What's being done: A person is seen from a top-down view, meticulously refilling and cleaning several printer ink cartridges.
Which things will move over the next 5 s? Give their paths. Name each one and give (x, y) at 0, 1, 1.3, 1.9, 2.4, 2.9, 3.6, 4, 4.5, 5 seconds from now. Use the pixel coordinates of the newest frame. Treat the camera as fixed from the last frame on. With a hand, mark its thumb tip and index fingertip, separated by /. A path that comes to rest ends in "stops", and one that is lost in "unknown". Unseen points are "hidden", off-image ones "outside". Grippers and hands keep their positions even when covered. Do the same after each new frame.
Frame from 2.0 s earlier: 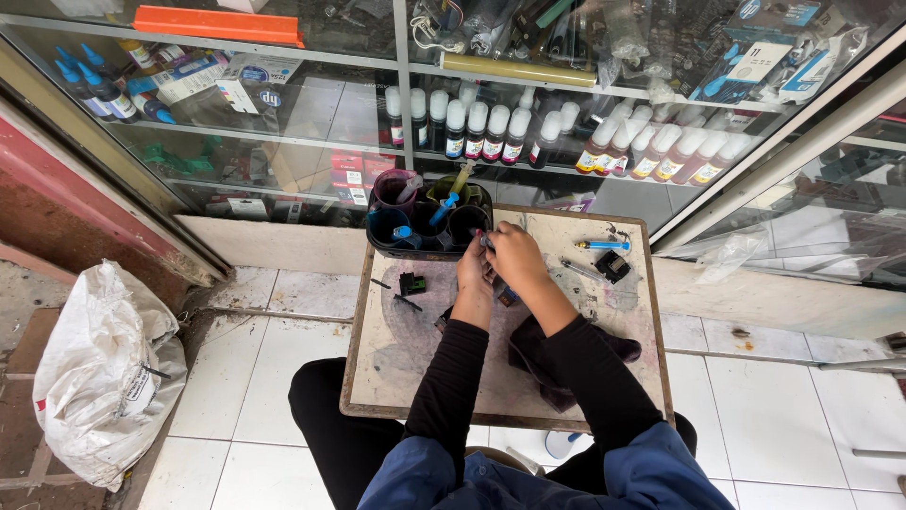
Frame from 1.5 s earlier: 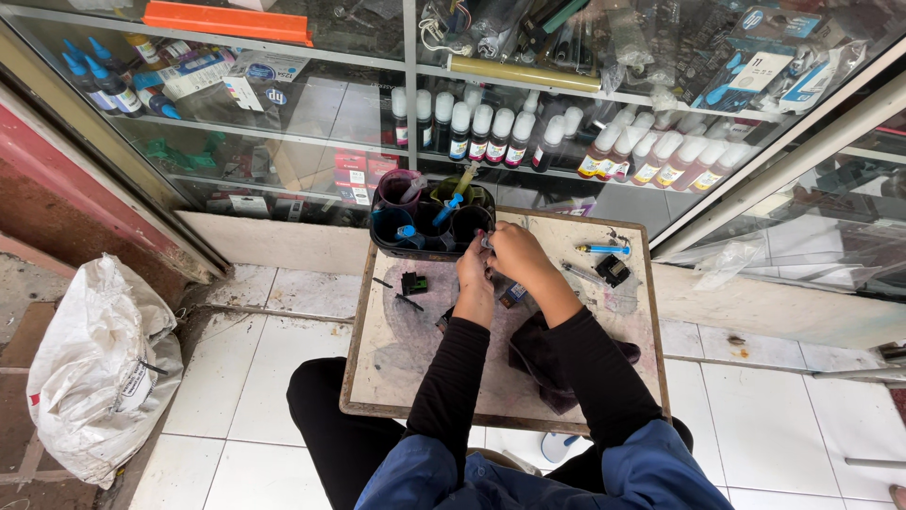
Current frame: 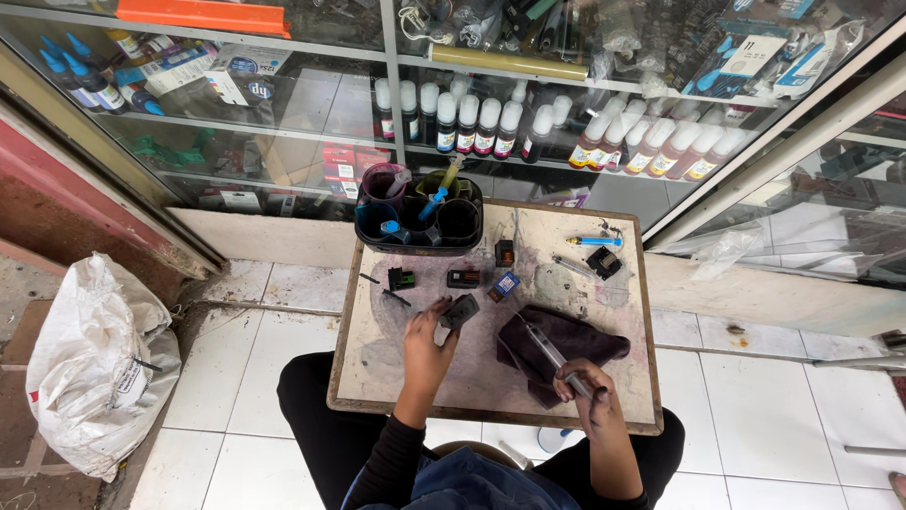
large clear syringe: (558, 360) (550, 373) (552, 372) (547, 374) (545, 375) (544, 377) (559, 368) (594, 357) (592, 360) (524, 263)
black ink cartridge: (459, 312) (476, 329) (476, 329) (478, 333) (483, 337) (483, 338) (502, 333) (543, 323) (542, 326) (527, 336)
left hand: (455, 329)/(448, 301) (471, 345)/(469, 323) (469, 345)/(468, 323) (474, 348)/(475, 328) (475, 352)/(477, 331) (474, 352)/(478, 332) (498, 347)/(498, 324) (541, 333)/(544, 313) (538, 336)/(543, 317) (525, 347)/(523, 328)
right hand: (600, 391)/(558, 378) (606, 389)/(563, 393) (606, 388)/(565, 391) (594, 384)/(556, 391) (591, 388)/(559, 397) (586, 388)/(560, 398) (601, 379)/(585, 389) (635, 364)/(610, 370) (630, 365)/(608, 375) (526, 276)/(527, 267)

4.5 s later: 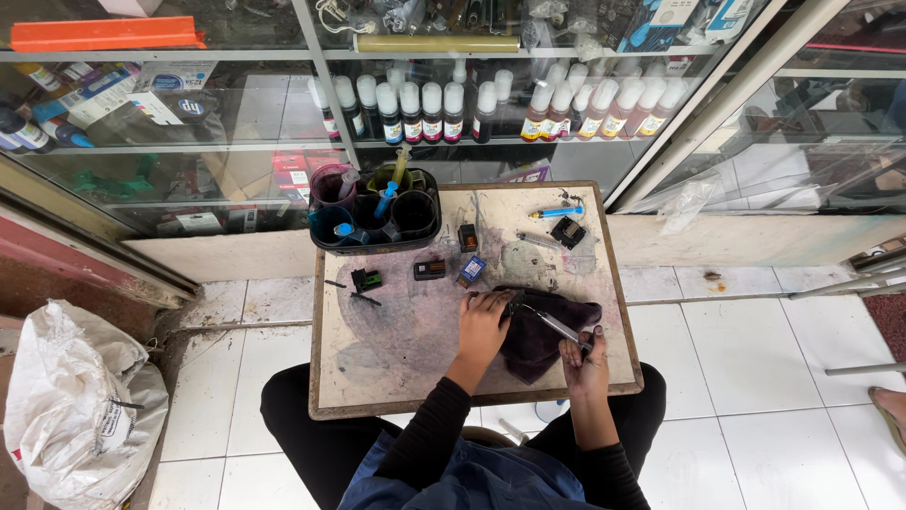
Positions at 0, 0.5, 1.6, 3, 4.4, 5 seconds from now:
large clear syringe: (563, 330) (478, 245) (423, 219) stops
black ink cartridge: (510, 305) (495, 317) (483, 336) (480, 343) (479, 341) (393, 314)
dark purple cloth: (542, 331) (542, 331) (520, 326) (526, 323) (523, 322) (520, 333)
left hand: (508, 314)/(510, 295) (495, 327)/(490, 309) (493, 343)/(482, 322) (486, 351)/(475, 335) (483, 345)/(474, 330) (401, 321)/(383, 310)
right hand: (600, 328)/(580, 342) (482, 258)/(482, 249) (505, 338)/(512, 321) (493, 322)/(501, 321) (487, 323)/(490, 321) (563, 316)/(569, 306)

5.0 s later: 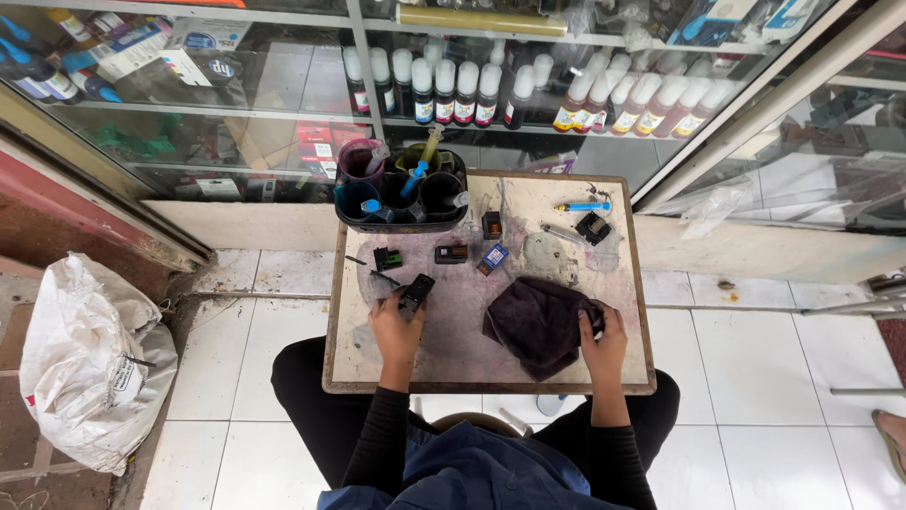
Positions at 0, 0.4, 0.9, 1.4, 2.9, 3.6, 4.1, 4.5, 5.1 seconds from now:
large clear syringe: (456, 201) (456, 201) (457, 202) (465, 208) (473, 226) (593, 310) (561, 336) (553, 332) (542, 337)
black ink cartridge with copper contacts: (452, 254) (452, 254) (452, 254) (452, 254) (452, 254) (459, 257) (464, 292) stops
left hand: (422, 302)/(405, 290) (420, 303)/(397, 287) (455, 242)/(452, 242) (455, 192)/(472, 200) (452, 209)/(464, 235) (454, 249)/(458, 251) (448, 281)/(473, 284) (449, 286)/(464, 283) (452, 287)/(467, 285)
right hand: (587, 311)/(593, 302) (508, 257)/(506, 245) (454, 209)/(454, 195) (462, 210)/(468, 200) (480, 233)/(480, 210) (642, 331)/(591, 302) (640, 356)/(578, 343) (626, 347)/(565, 338) (598, 359)/(550, 348)

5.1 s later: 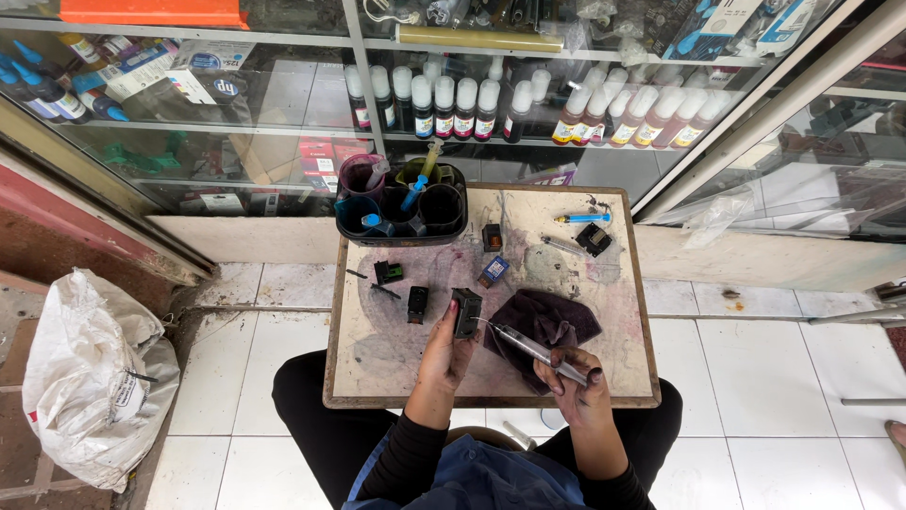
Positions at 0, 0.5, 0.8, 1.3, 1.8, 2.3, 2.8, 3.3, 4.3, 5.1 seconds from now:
large clear syringe: (542, 354) (538, 351) (537, 350) (548, 309) (493, 209) (461, 200) (464, 214) (451, 219) (457, 228) (520, 305)
left hand: (452, 303)/(467, 300) (452, 302)/(468, 301) (457, 304)/(470, 303) (460, 295)/(439, 289) (468, 290)/(456, 283) (466, 269)/(461, 264) (449, 201)/(460, 220) (449, 206)/(457, 223) (445, 214)/(453, 231) (459, 329)/(469, 307)
right hand: (599, 376)/(551, 365) (590, 376)/(550, 366) (582, 364)/(558, 368) (571, 321)/(561, 315) (499, 201)/(493, 196) (472, 201)/(463, 193) (461, 214)/(460, 203) (455, 224)/(455, 216) (457, 245)/(457, 227) (531, 326)/(530, 296)

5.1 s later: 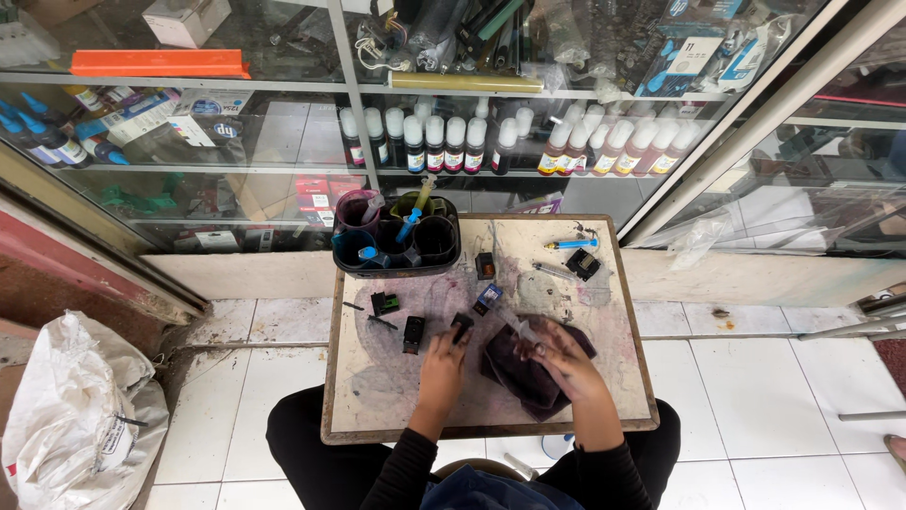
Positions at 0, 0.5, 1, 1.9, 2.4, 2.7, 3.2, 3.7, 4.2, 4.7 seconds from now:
large clear syringe: (520, 327) (526, 352) (539, 352) (547, 375) (530, 394) (527, 396) (525, 396) (525, 396) (518, 390) (514, 390)
left hand: (460, 353)/(469, 332) (460, 351)/(459, 313) (470, 338)/(452, 315) (463, 340)/(455, 318) (467, 346)/(458, 324) (462, 352)/(458, 327) (460, 351)/(455, 328) (463, 353)/(459, 332) (460, 352)/(458, 332) (454, 350)/(451, 332)
right hand: (531, 347)/(528, 318) (551, 377)/(531, 345) (567, 374)/(558, 347) (580, 427)/(544, 393) (572, 454)/(531, 419) (569, 456)/(528, 419) (565, 454)/(526, 421) (557, 449)/(526, 417) (546, 435)/(524, 420) (552, 434)/(517, 410)

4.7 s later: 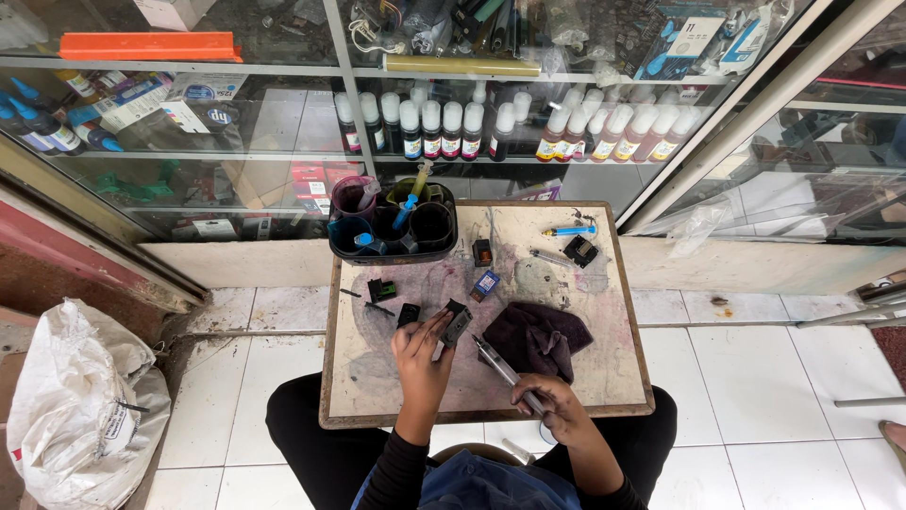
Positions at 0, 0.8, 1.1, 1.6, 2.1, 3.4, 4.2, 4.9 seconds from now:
large clear syringe: (510, 375) (532, 375) (536, 374) (540, 346) (500, 231) (447, 229) (471, 264) (538, 346)
black ink cartridge with copper contacts: (454, 324) (467, 328) (472, 330) (465, 326) (466, 317) (465, 316) (465, 316) (457, 317)
left hand: (451, 337)/(448, 319) (461, 341)/(462, 322) (466, 343)/(469, 325) (471, 338)/(459, 315) (469, 333)/(449, 314) (442, 228)/(451, 237) (442, 259)/(448, 288) (463, 328)/(453, 304)
right hand: (547, 418)/(513, 396) (569, 362)/(547, 396) (578, 360)/(557, 394) (573, 356)/(544, 356) (506, 238)/(500, 227) (453, 248)/(455, 237) (485, 287)/(482, 249) (564, 391)/(540, 361)

